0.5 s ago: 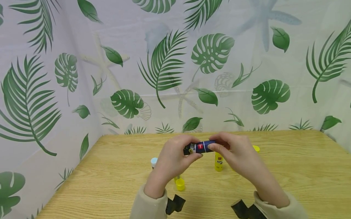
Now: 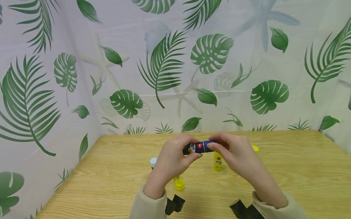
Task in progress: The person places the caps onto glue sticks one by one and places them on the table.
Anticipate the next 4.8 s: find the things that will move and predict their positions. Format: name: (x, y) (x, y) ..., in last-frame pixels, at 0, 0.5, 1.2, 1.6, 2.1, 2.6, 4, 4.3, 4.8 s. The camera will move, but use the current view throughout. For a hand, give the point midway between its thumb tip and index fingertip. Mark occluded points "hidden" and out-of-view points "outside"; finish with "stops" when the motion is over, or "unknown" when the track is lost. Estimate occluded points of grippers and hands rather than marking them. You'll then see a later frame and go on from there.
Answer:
dark glue stick: (196, 147) (198, 149) (195, 147) (195, 147) (200, 154) (201, 160) stops
dark blue cap: (209, 145) (211, 145) (205, 138) (203, 137) (202, 144) (201, 149) stops
left hand: (204, 146) (207, 146) (205, 144) (198, 145) stops
right hand: (210, 141) (213, 140) (206, 134) (204, 135) (203, 140) (202, 145) (201, 146) (202, 145) (201, 140)

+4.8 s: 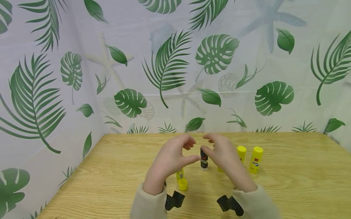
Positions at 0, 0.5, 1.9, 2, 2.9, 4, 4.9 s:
yellow glue stick: (180, 174) (180, 174) (180, 174) (180, 174) (181, 171) (181, 169) (181, 154)
left hand: (202, 148) (198, 149) (189, 157) (189, 158) (189, 163) (187, 162) (187, 147)
right hand: (205, 140) (206, 144) (214, 151) stops

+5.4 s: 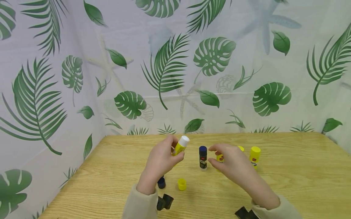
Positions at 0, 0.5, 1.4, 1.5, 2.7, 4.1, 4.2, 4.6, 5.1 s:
yellow glue stick: (180, 148) (178, 146) (171, 145) (170, 145) (173, 149) (175, 151) stops
yellow cap: (182, 185) (182, 185) (182, 185) (182, 185) (181, 184) (182, 184) (182, 181) (185, 172) (190, 163)
left hand: (186, 146) (187, 144) (179, 142) (179, 142) (181, 147) (184, 149) stops
right hand: (211, 152) (205, 143) (188, 155) (186, 159) (184, 178) (188, 179) (188, 178) (188, 169) (191, 160)

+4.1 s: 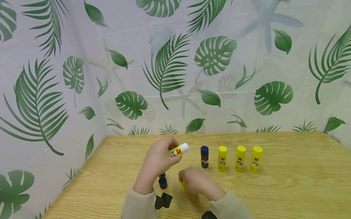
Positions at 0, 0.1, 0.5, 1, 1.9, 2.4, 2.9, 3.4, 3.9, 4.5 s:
yellow glue stick: (177, 151) (177, 151) (177, 151) (177, 151) (179, 154) (180, 155) (182, 156) (183, 156) stops
yellow cap: (184, 184) (184, 181) (187, 172) (191, 163) (195, 152) (194, 153) (194, 153) (193, 153) (194, 151) (195, 150)
left hand: (185, 149) (185, 149) (185, 149) (186, 150) (188, 152) (189, 153) (192, 153) (193, 152) (194, 151) (195, 151)
right hand: (189, 179) (189, 178) (189, 169) (193, 160) (195, 150) (198, 150) (197, 151) (197, 151) (197, 148) (198, 147)

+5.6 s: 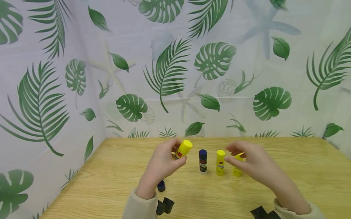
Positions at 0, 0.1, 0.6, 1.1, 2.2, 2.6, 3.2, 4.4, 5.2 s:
yellow glue stick: (180, 153) (181, 153) (184, 153) (186, 152) (188, 164) (185, 167) stops
yellow cap: (186, 146) (186, 146) (188, 141) (188, 139) (186, 154) stops
left hand: (190, 148) (190, 148) (193, 145) (195, 142) (194, 153) (192, 155) (192, 155) (190, 146) (184, 149)
right hand: (225, 152) (224, 152) (222, 154) (221, 154) (220, 156) (219, 157) (219, 157) stops

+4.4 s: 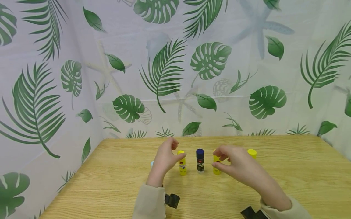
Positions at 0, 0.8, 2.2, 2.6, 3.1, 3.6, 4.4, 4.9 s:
dark glue stick with pale blue tip: (152, 165) (152, 165) (152, 165) (158, 173) (157, 173) (156, 169) (148, 162) (117, 160)
left hand: (187, 146) (181, 148) (166, 160) (166, 165) (166, 167) (164, 163) (162, 155) (155, 150)
right hand: (214, 157) (214, 158) (212, 159) (212, 159) (212, 160) (212, 160) (205, 161) (175, 159)

